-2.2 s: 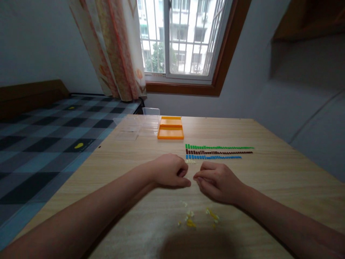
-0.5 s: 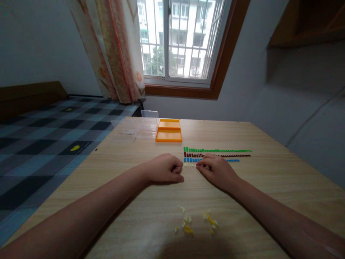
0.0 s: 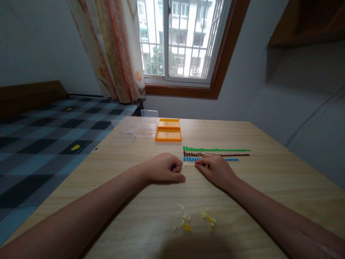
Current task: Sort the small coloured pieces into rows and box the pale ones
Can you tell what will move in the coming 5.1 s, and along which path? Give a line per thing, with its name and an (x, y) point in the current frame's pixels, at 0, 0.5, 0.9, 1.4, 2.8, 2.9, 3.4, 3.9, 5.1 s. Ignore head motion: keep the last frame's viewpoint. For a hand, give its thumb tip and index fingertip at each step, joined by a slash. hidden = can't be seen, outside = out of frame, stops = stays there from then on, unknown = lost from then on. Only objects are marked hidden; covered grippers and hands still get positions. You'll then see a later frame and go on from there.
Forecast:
left hand: (184, 180)/(171, 174) (180, 195)/(172, 181) (176, 201)/(173, 184) (178, 201)/(172, 184) (188, 196)/(183, 189) (190, 191)/(183, 186) (188, 214)/(183, 193) (189, 207)/(183, 191) (180, 231)/(183, 199)
right hand: (197, 165)/(195, 167) (198, 172)/(195, 174) (194, 209)/(184, 209) (196, 198)/(193, 202) (204, 200)/(199, 205) (206, 199)/(200, 204) (211, 209)/(214, 207) (202, 195)/(207, 198) (206, 196)/(200, 198)

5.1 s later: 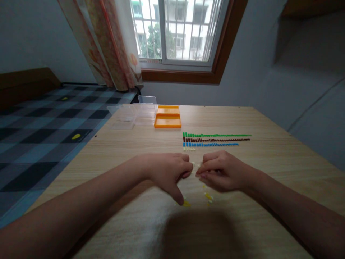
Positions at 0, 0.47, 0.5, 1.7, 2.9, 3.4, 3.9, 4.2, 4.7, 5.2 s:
small pale yellow piece: hidden hidden hidden hidden (199, 163) (197, 163) (198, 158) (196, 154) (198, 157) (196, 151)
left hand: (179, 207)/(181, 181) (178, 202)/(183, 180) (178, 201)/(183, 180) (187, 168)/(178, 163) (187, 164)/(192, 165) (188, 164)/(191, 167) (187, 164)/(190, 167) (184, 150)/(185, 153) (183, 146)/(184, 150) (183, 146)/(184, 149)
right hand: (204, 178)/(198, 180) (194, 205)/(189, 205) (194, 205)/(189, 205) (205, 174)/(197, 174) (203, 162)/(200, 164) (202, 164)/(199, 166) (202, 158)/(199, 160) (201, 155)/(196, 157) (200, 156)/(199, 158) (199, 152)/(198, 154)

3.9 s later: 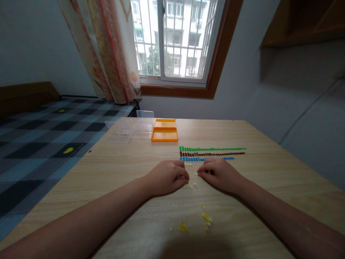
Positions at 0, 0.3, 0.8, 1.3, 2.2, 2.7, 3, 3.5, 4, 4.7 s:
small pale yellow piece: (196, 173) (194, 169) (196, 172) (194, 166) stops
small pale yellow piece: hidden hidden hidden hidden (190, 180) (191, 182) (196, 181) (198, 169) (197, 165) (197, 164)
left hand: (185, 180)/(188, 183) (182, 165)/(183, 169) (181, 161)/(182, 165) stops
right hand: (200, 173)/(198, 176) (199, 171)/(194, 172) (198, 171)/(198, 174) (197, 167)/(196, 169) (194, 176)/(191, 177) (194, 181)/(193, 184) (198, 181)/(198, 183) (200, 170)/(200, 174) (200, 165)/(198, 168) (199, 166)/(197, 167)

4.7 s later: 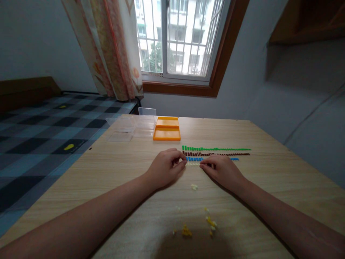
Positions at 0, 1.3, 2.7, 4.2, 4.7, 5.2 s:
small pale yellow piece: hidden (194, 187) (193, 186) (206, 176) (205, 164) (205, 165)
left hand: (184, 161)/(185, 165) (188, 187)/(194, 187) (189, 183)/(191, 187) (190, 186)/(191, 188) (192, 185)/(190, 186) (191, 181)/(189, 184)
right hand: (202, 165)/(200, 167) (205, 164)/(204, 167) (200, 193)/(195, 193) (209, 175)/(206, 178) (209, 165)/(207, 168) (207, 165)/(206, 168)

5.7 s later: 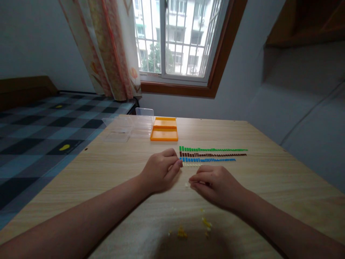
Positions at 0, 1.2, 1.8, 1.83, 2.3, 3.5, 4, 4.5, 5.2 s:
small pale yellow piece: (189, 185) (205, 165) (206, 166) (206, 166) (207, 166) (207, 166) (207, 166) hidden hidden
small pale yellow piece: hidden (209, 229) (209, 229) (209, 229) (209, 229) (209, 229) (207, 229) (208, 172) (208, 166)
left hand: (181, 163)/(180, 171) (179, 163)/(176, 173) (179, 163)/(174, 174) (179, 163)/(173, 175) (186, 183)/(171, 185) (186, 184)/(172, 184) stops
right hand: (194, 184)/(191, 186) (207, 165)/(206, 168) (208, 167)/(207, 170) (208, 169)/(208, 172) (213, 219)/(219, 217) (199, 206)/(207, 205) (210, 234)/(206, 233) (211, 173)/(210, 175) (212, 167)/(209, 169)

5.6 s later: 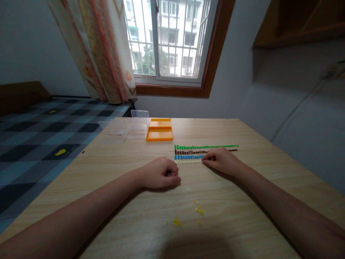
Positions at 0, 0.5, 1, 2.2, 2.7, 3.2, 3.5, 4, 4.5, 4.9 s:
small pale yellow piece: hidden hidden hidden hidden hidden hidden hidden (174, 203) (172, 203) (183, 194)
left hand: (180, 181)/(166, 180) (180, 182)/(166, 180) (179, 184)/(166, 180) (177, 193)/(165, 184) (178, 192)/(166, 184) (176, 193)/(166, 184) (170, 198)/(166, 186) (168, 203)/(170, 199) (168, 203)/(170, 204) (168, 204)/(171, 204)

